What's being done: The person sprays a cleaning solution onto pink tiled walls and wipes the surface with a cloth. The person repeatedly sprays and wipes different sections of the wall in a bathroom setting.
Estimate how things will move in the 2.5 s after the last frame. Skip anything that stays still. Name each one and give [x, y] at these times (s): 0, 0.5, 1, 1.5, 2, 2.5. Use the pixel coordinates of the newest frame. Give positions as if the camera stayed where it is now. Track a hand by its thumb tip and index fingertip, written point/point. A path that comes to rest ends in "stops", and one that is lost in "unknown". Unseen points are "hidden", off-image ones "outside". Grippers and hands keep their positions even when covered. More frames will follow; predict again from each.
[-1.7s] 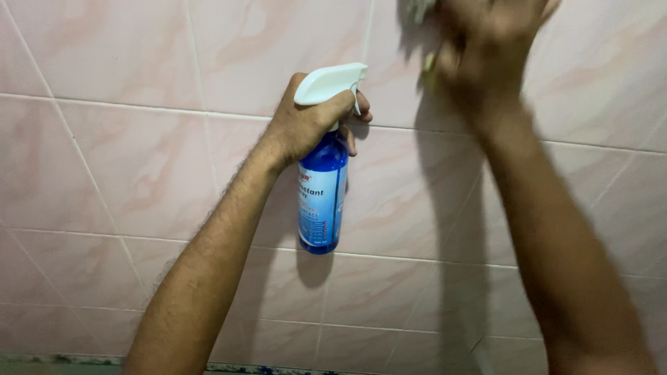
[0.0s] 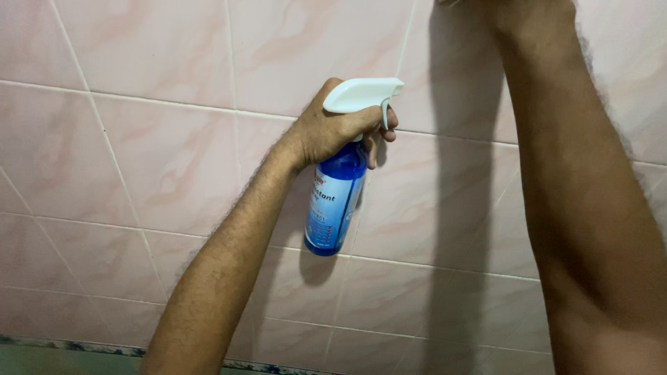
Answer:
crumpled off-white cloth: hidden [429, 47] [441, 47] [451, 46] [426, 139] [450, 52]

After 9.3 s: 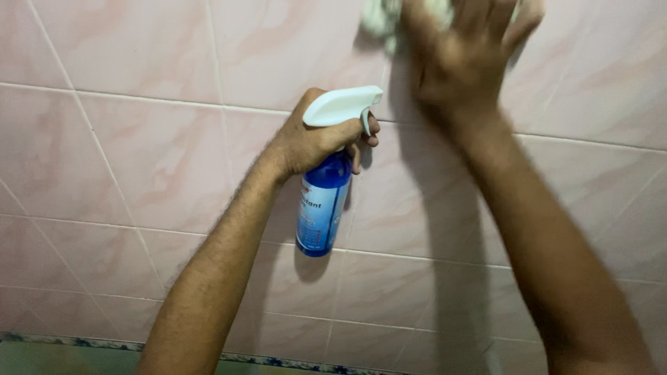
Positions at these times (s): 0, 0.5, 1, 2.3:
left hand: [361, 126]/[374, 130] [361, 126]/[375, 131] [360, 125]/[375, 127] [352, 118]/[368, 115]

